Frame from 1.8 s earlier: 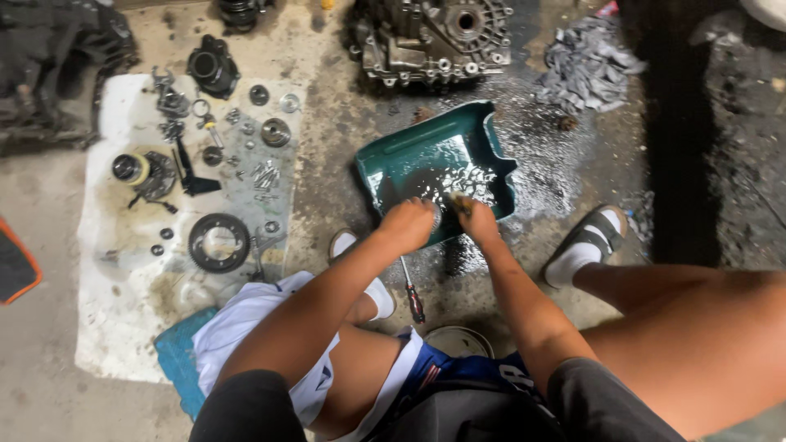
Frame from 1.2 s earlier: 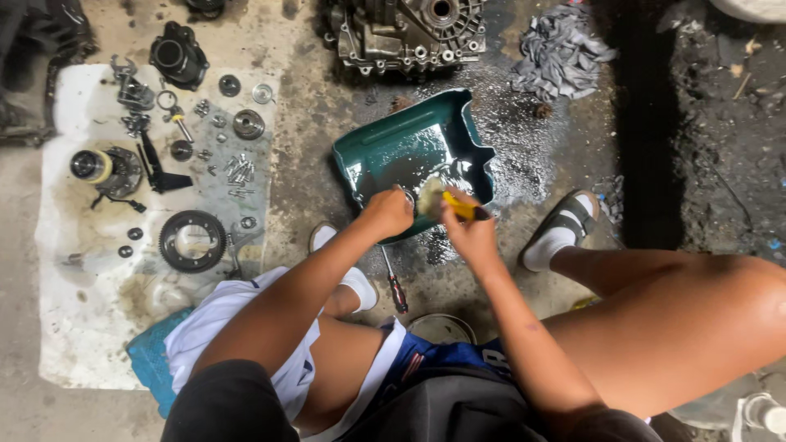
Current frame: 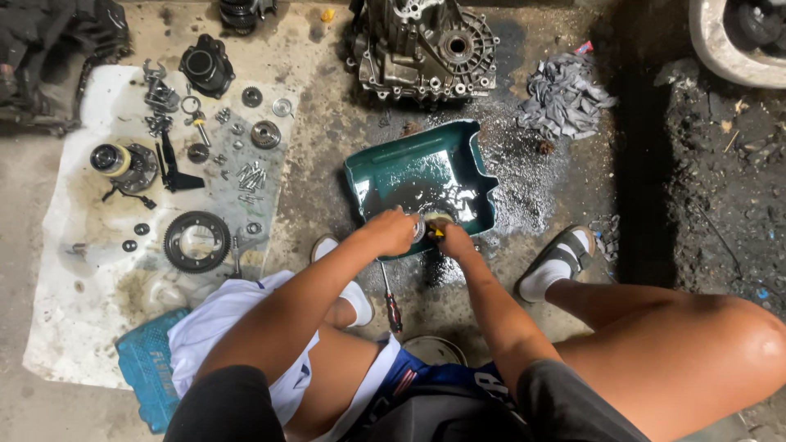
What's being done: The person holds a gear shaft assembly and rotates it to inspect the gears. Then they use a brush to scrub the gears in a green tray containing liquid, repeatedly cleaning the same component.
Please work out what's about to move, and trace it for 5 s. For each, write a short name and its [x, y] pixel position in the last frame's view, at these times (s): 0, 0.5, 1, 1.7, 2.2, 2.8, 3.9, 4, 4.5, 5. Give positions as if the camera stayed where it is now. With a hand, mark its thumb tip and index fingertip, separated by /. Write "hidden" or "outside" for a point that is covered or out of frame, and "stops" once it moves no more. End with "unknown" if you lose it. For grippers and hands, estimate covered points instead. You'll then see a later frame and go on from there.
metal gear shaft assembly: [415, 227] [417, 215] [405, 213] [407, 217] [409, 223] [410, 224] [403, 223] [404, 224] [409, 225] [413, 226]
yellow-handled brush: [438, 228] [466, 214] [437, 227] [441, 228] [448, 210] [433, 229] [447, 232] [434, 238] [439, 237] [440, 207]
left hand: [411, 232]/[411, 217] [416, 216]/[408, 208] [404, 208]/[397, 195] [394, 220]/[399, 210] [394, 225]/[399, 217] [410, 226]/[400, 219] [399, 226]/[397, 217] [399, 225]/[398, 217] [403, 230]/[401, 224] [412, 233]/[414, 220]
right hand: [414, 221]/[418, 208] [452, 209]/[455, 194] [433, 219]/[437, 202] [432, 225]/[436, 210] [436, 202]/[440, 188] [426, 233]/[418, 210] [435, 234]/[438, 220] [433, 234]/[435, 219] [433, 236]/[434, 220] [428, 201]/[432, 192]

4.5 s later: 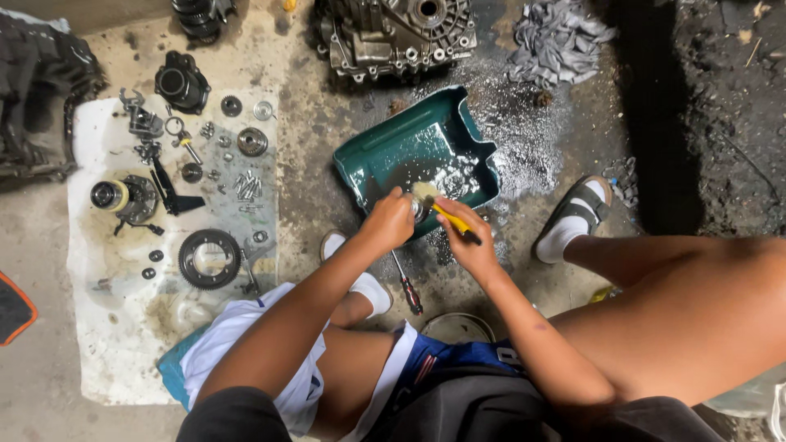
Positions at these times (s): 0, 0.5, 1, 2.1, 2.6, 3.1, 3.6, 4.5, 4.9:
metal gear shaft assembly: [415, 207] [420, 207] [416, 203] [421, 207] [416, 208] [409, 207] [402, 203] [394, 199] [398, 195]
yellow-handled brush: [447, 215] [443, 184] [451, 193] [453, 202] [451, 199] [444, 192] [436, 205] [427, 206] [431, 200]
left hand: [410, 213]/[407, 208] [419, 215]/[419, 201] [420, 203]/[404, 212] [421, 212]/[411, 211] [415, 214]/[406, 208] [408, 212]/[395, 195] [405, 192]/[385, 187] [399, 194]/[370, 177] [400, 183]/[380, 185]
right hand: [440, 215]/[439, 199] [430, 180]/[433, 169] [439, 183]/[444, 182] [448, 201]/[449, 193] [446, 201]/[443, 195] [438, 201]/[429, 184] [427, 197]/[424, 190] stops

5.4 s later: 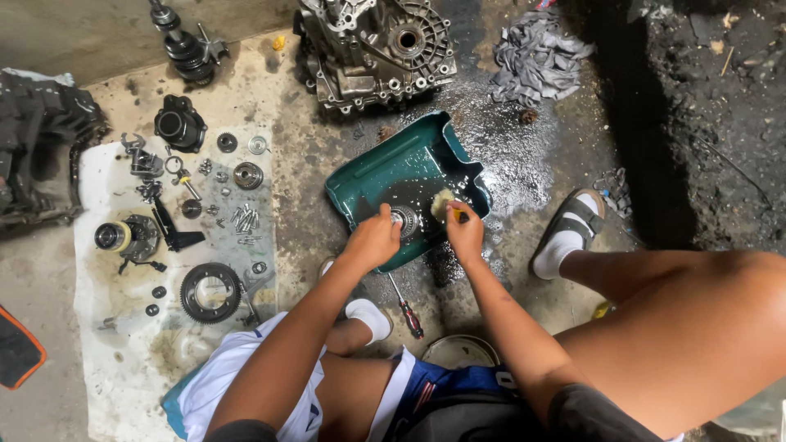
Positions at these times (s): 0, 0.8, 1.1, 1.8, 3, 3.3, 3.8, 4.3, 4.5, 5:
metal gear shaft assembly: [402, 220] [395, 226] [388, 217] [388, 219] [378, 214] [388, 217] [377, 214] stops
yellow-handled brush: [452, 210] [427, 229] [426, 219] [443, 211] [427, 221] [436, 210] [425, 216] [433, 215] [434, 215] [427, 218]
left hand: [401, 221]/[387, 211] [395, 213]/[376, 220] [390, 210]/[371, 211] [388, 213]/[365, 203] [371, 193]/[357, 203] [380, 201]/[363, 206] [378, 211]/[362, 214] [388, 207]/[368, 215] [384, 205]/[365, 216] [381, 198]/[360, 217]
right hand: [441, 194]/[441, 189] [415, 225]/[405, 209] [415, 216]/[407, 204] [433, 213]/[424, 193] [412, 203]/[413, 194] [422, 215]/[422, 197] [414, 204]/[410, 199] [422, 203]/[418, 199] [420, 203]/[416, 199] [412, 206]/[408, 201]

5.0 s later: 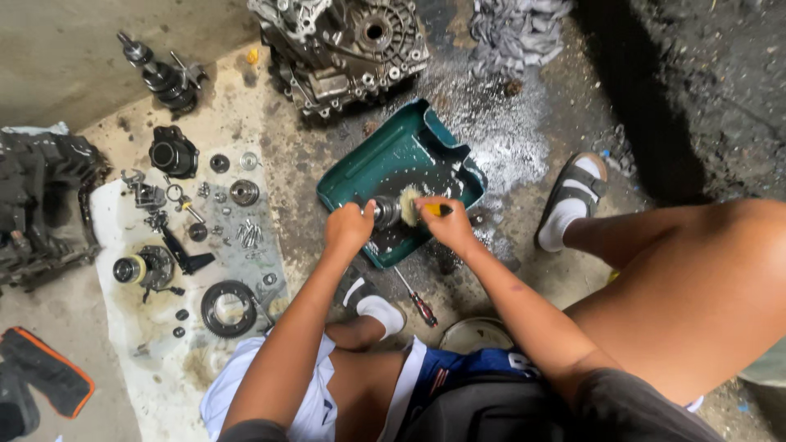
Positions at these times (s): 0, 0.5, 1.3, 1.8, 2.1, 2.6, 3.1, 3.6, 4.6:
metal gear shaft assembly: [381, 212] [388, 213] [402, 203] [399, 205] [407, 211] [409, 210] [407, 210] [394, 210] [391, 213]
yellow-handled brush: [425, 209] [444, 198] [439, 204] [438, 203] [440, 204] [440, 206] [438, 204] [435, 199] [419, 214]
left hand: [377, 195]/[361, 217] [380, 201]/[369, 219] [391, 179]/[386, 206] [402, 194]/[379, 191] [407, 209]/[392, 211] [404, 198]/[391, 220] [397, 195]/[387, 221] [388, 204]/[370, 203] [386, 202]/[373, 203]
right hand: [407, 199]/[403, 195] [433, 201]/[428, 188] [424, 192]/[420, 186] [428, 197]/[428, 190] [437, 209]/[426, 190] [425, 190]/[424, 187] [427, 192]/[426, 191] [434, 205]/[422, 190] [417, 211]/[411, 201]

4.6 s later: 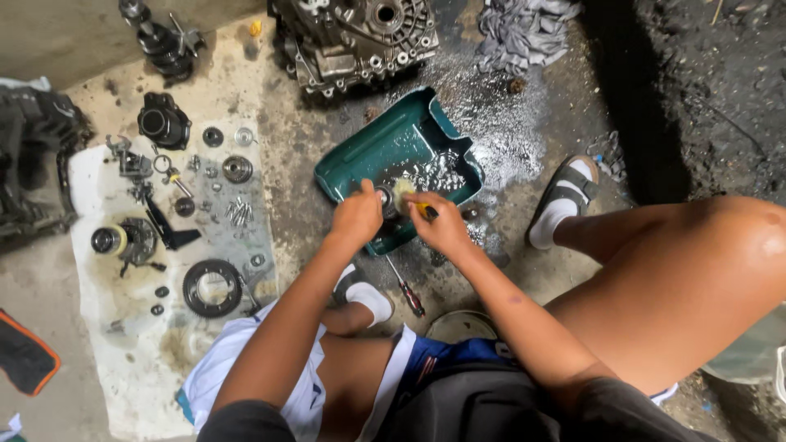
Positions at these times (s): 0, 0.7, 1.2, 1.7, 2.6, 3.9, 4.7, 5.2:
metal gear shaft assembly: [386, 200] [389, 210] [382, 211] [383, 210] [391, 215] [395, 208] [396, 209] [403, 211]
yellow-handled brush: [415, 203] [439, 178] [440, 191] [422, 208] [428, 198] [438, 189] [436, 195] [448, 189]
left hand: [382, 189]/[368, 189] [385, 211]/[371, 200] [374, 200]/[362, 194] [379, 200]/[369, 196] [385, 220]/[378, 210] [389, 200]/[373, 196] [396, 208]/[386, 195] [394, 220]/[391, 205]
right hand: [413, 199]/[408, 189] [432, 176]/[427, 169] [431, 180]/[424, 175] [416, 202]/[413, 195] [420, 197]/[416, 191] [429, 181]/[422, 178] [427, 201]/[420, 192] [438, 184]/[433, 178]

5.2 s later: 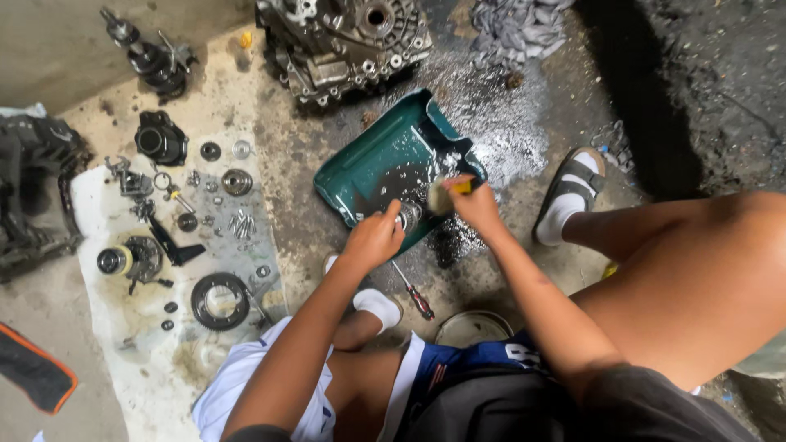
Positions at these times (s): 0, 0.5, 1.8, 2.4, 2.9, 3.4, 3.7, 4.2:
yellow-handled brush: [451, 190] [432, 194] [435, 213] [463, 199] [435, 192] [434, 210] [440, 202] [443, 212]
left hand: [398, 224]/[394, 209] [428, 242]/[414, 232] [398, 209]/[387, 200] [397, 209]/[384, 223] [395, 206]/[380, 199] [395, 204]/[385, 196] [404, 211]/[388, 196] [406, 226]/[393, 207]
right hand: [440, 186]/[435, 180] [430, 196]/[417, 187] [430, 208]/[424, 201] [453, 189]/[449, 185] [433, 199]/[414, 185] [422, 211]/[410, 202] [430, 204]/[418, 197] [435, 212]/[424, 204]

